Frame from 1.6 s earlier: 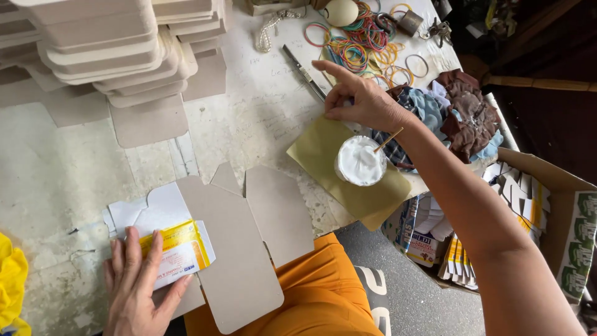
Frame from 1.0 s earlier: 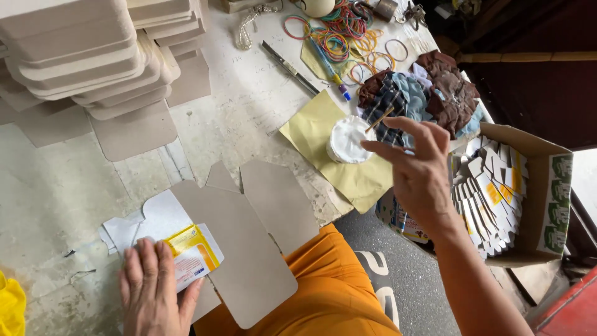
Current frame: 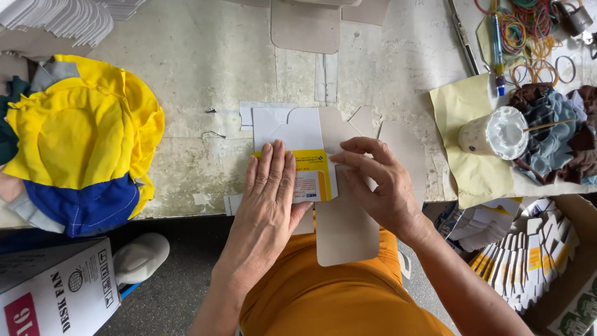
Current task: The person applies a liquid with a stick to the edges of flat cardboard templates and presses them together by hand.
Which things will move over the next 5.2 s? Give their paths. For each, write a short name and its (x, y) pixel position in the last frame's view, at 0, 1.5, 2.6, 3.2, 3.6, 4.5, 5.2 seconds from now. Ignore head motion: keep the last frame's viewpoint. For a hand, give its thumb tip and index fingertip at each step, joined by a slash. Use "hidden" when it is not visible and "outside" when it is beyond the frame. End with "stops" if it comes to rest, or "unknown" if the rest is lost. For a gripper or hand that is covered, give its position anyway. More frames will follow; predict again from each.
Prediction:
yellow and white cardboard box template: (331, 175) (340, 180) (338, 180) (324, 169) (318, 167) (308, 174) hidden
left hand: (311, 205)/(288, 154) (311, 203)/(289, 156) (309, 210)/(289, 158) (301, 191)/(284, 142) (300, 192)/(315, 156) (296, 196)/(313, 169) (277, 196)/(274, 197)
right hand: (347, 171)/(337, 158) (450, 221)/(502, 184) (430, 223)/(450, 195) (354, 183)/(409, 130) (344, 172)/(366, 122) unknown

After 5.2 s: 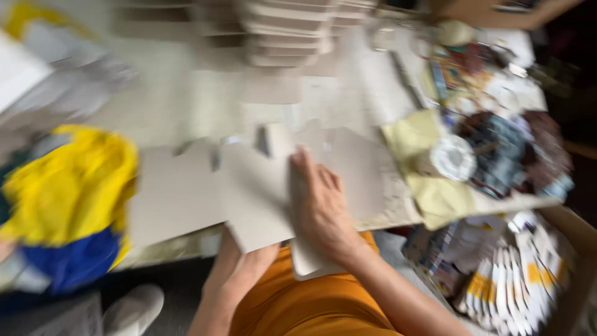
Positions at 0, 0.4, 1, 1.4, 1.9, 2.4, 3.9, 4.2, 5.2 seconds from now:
yellow and white cardboard box template: (266, 191) (272, 195) (284, 201) (288, 202) (308, 202) (306, 200) (305, 203) (294, 204) (296, 204)
right hand: (300, 194)/(309, 146) (251, 128)/(253, 89) (308, 204)/(309, 159) (306, 208)/(324, 162) (322, 193)/(345, 148) (322, 184)/(304, 175) (366, 211)/(416, 147) (314, 205)/(318, 157) unknown

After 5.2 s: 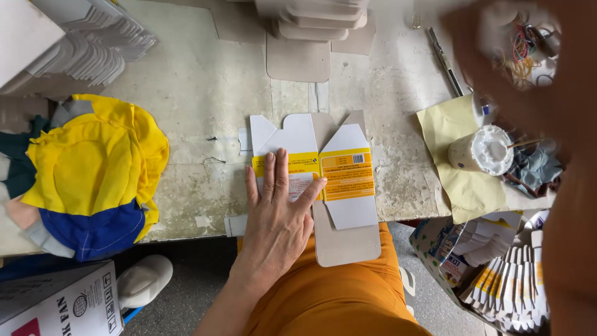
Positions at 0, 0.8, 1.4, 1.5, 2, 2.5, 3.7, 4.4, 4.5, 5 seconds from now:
yellow and white cardboard box template: hidden (302, 185) (327, 185) (327, 185) (337, 183) (336, 194) (334, 191) (332, 190) (334, 189) (338, 189)
left hand: (311, 211)/(321, 177) (262, 222)/(258, 192) (311, 212)/(293, 165) (312, 212)/(294, 166) (315, 208)/(303, 163) (315, 214)/(301, 172) stops

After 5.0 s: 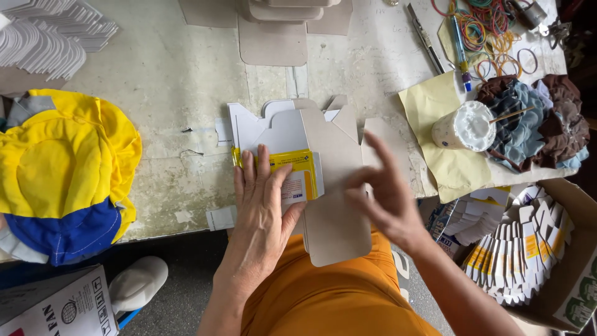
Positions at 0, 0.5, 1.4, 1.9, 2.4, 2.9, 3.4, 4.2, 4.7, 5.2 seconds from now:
yellow and white cardboard box template: (322, 177) (330, 176) (307, 180) (308, 179) (309, 178) (312, 179) (313, 182) (306, 191) stops
yellow and blue cloth pad: (62, 175) (62, 175) (62, 175) (62, 175) (62, 175) (62, 175) (256, 159) (105, 182) stops
left hand: (303, 202)/(283, 161) (303, 203)/(286, 171) (296, 203)/(309, 173) (298, 205)/(311, 172) (302, 200)/(296, 163) (224, 181)/(201, 136) (283, 176)/(296, 141) (246, 212)/(238, 157) (319, 207)/(316, 168) (317, 206)/(311, 163)
right hand: (355, 187)/(375, 138) (422, 169)/(496, 109) (528, 145)/(567, 132) (435, 168)/(510, 138) (337, 181)/(375, 133) (336, 183)/(336, 140) (331, 180)/(347, 136) (331, 194)/(358, 149) outside unknown

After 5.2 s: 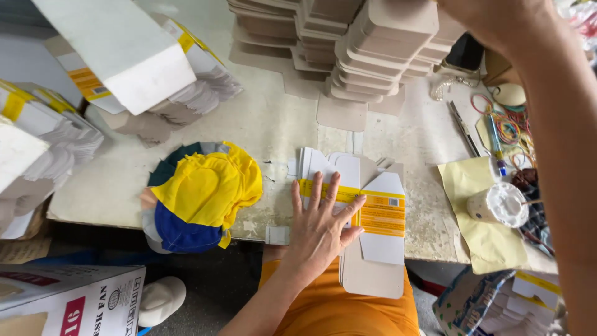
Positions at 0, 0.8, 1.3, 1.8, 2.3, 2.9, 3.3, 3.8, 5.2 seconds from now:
yellow and white cardboard box template: hidden (335, 201) (369, 204) (368, 207) (371, 222) (378, 219) (376, 218) (375, 218) (369, 206)
left hand: (363, 233)/(363, 198) (335, 235)/(330, 230) (328, 214)/(329, 176) (345, 221)/(343, 185) (351, 237)/(351, 202) (359, 235)/(355, 201) (360, 234)/(352, 200) (359, 236)/(351, 199) (353, 224)/(345, 190)

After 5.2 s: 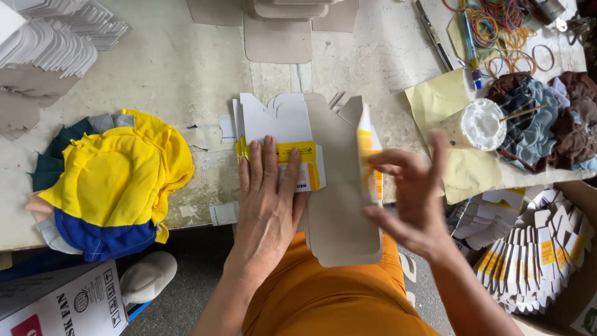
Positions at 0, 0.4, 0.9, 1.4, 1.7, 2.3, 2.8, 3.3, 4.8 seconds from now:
yellow and blue cloth pad: (112, 185) (112, 185) (112, 185) (112, 185) (112, 185) (161, 180) (262, 202) (266, 183) (126, 193)
left hand: (308, 192)/(292, 150) (300, 191)/(308, 154) (302, 193)/(319, 169) (303, 193)/(318, 169) (301, 192)/(318, 165) (180, 180)/(173, 149) (315, 215)/(312, 189) (305, 190)/(306, 162) (336, 203)/(322, 165)
right hand: (367, 203)/(437, 131) (338, 171)/(336, 123) unknown

